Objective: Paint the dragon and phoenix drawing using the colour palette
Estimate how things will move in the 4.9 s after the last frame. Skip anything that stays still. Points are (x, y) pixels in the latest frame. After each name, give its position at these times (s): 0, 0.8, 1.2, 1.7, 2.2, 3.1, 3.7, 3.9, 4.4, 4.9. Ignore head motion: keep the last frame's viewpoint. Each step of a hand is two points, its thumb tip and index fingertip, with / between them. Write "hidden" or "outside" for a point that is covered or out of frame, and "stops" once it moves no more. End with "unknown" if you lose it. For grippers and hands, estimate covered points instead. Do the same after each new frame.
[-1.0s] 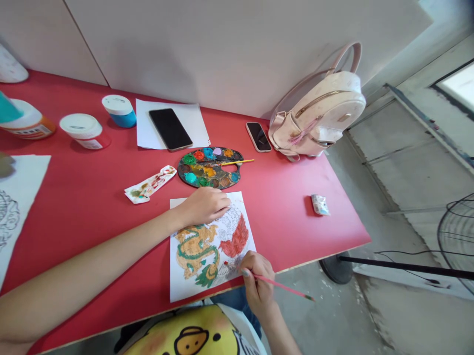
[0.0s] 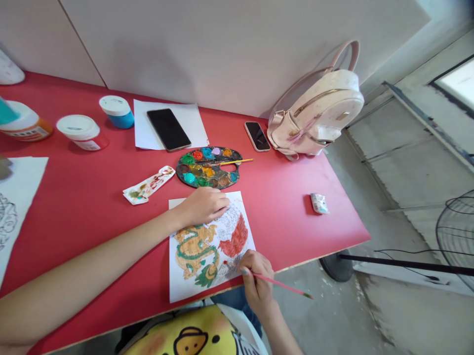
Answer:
pink paintbrush: (270, 280) (269, 282) (270, 283) (271, 280) (274, 277) (269, 294) (276, 287) (277, 291) (273, 261) (275, 269)
right hand: (246, 264)/(241, 276) (245, 265)/(240, 277) (244, 263)/(240, 277) (248, 262)/(243, 275) (250, 259)/(247, 271) (246, 276)/(238, 284) (254, 267)/(245, 275) (250, 270)/(238, 265) (258, 255)/(246, 268) (258, 258)/(246, 271)

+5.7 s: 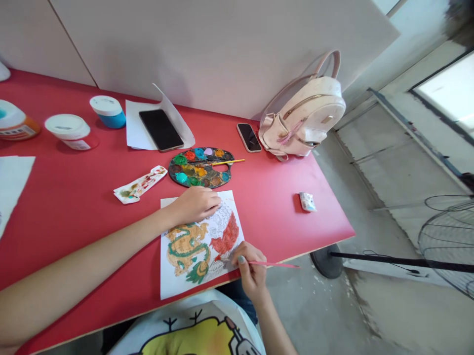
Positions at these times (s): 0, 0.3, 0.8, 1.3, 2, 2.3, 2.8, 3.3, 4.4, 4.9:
pink paintbrush: (258, 262) (261, 265) (265, 266) (262, 264) (259, 268) (259, 268) (260, 264) (261, 265) (269, 265) (268, 260)
right hand: (243, 255)/(233, 268) (243, 256)/(234, 268) (248, 254)/(238, 265) (246, 252)/(237, 264) (244, 258)/(235, 269) (244, 257)/(234, 267) (246, 254)/(236, 266) (245, 256)/(235, 268) (252, 254)/(240, 266) (253, 249)/(242, 262)

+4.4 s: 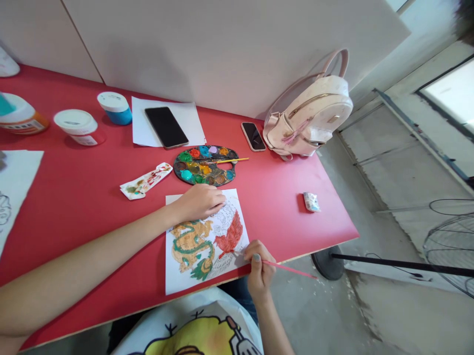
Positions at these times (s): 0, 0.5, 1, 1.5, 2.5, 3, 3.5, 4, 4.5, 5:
pink paintbrush: (273, 263) (272, 258) (262, 259) (261, 261) stops
right hand: (256, 251)/(244, 263) (257, 247)/(246, 260) (248, 251)/(239, 264) (246, 254)/(238, 267) (245, 252)/(235, 267) (242, 254)/(234, 268) stops

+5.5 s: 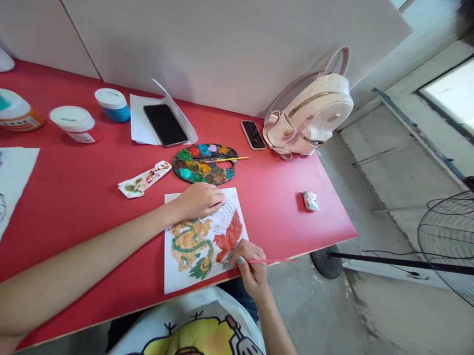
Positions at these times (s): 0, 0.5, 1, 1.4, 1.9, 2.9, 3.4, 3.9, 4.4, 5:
pink paintbrush: (257, 261) (259, 261) (261, 260) (266, 255) (266, 253) (267, 252) (265, 255) (262, 259) stops
right hand: (241, 255)/(233, 268) (244, 254)/(236, 267) (246, 251)/(238, 265) (251, 246)/(242, 261) (253, 245)/(242, 260) (254, 244)/(243, 259) (251, 246)/(242, 262) (248, 250)/(241, 264) (244, 255)/(237, 268) (244, 256)/(237, 269)

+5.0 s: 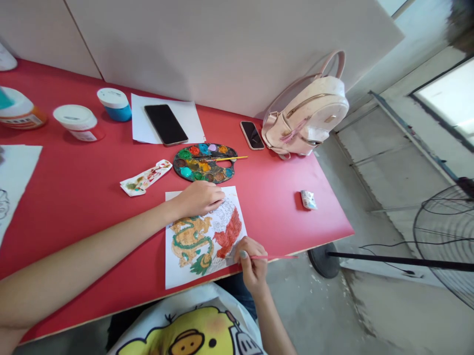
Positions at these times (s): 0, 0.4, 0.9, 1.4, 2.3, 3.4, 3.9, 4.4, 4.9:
right hand: (244, 251)/(236, 265) (249, 248)/(238, 251) (247, 256)/(232, 275) (247, 255)/(235, 275) (251, 250)/(240, 270) (249, 247)/(239, 267) (246, 247)/(236, 268) stops

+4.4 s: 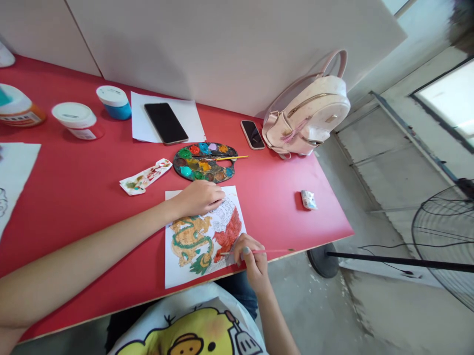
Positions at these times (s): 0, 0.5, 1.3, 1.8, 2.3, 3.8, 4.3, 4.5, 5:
pink paintbrush: (255, 251) (254, 252) (257, 247) (254, 251) (253, 254) (259, 254) (263, 251) stops
right hand: (247, 246)/(236, 268) (245, 248)/(235, 270) (248, 241)/(238, 263) (245, 243)/(236, 264) (242, 248)/(234, 271) (250, 246)/(240, 267) (253, 245)/(242, 266) (255, 242)/(244, 264) (258, 241)/(246, 263)

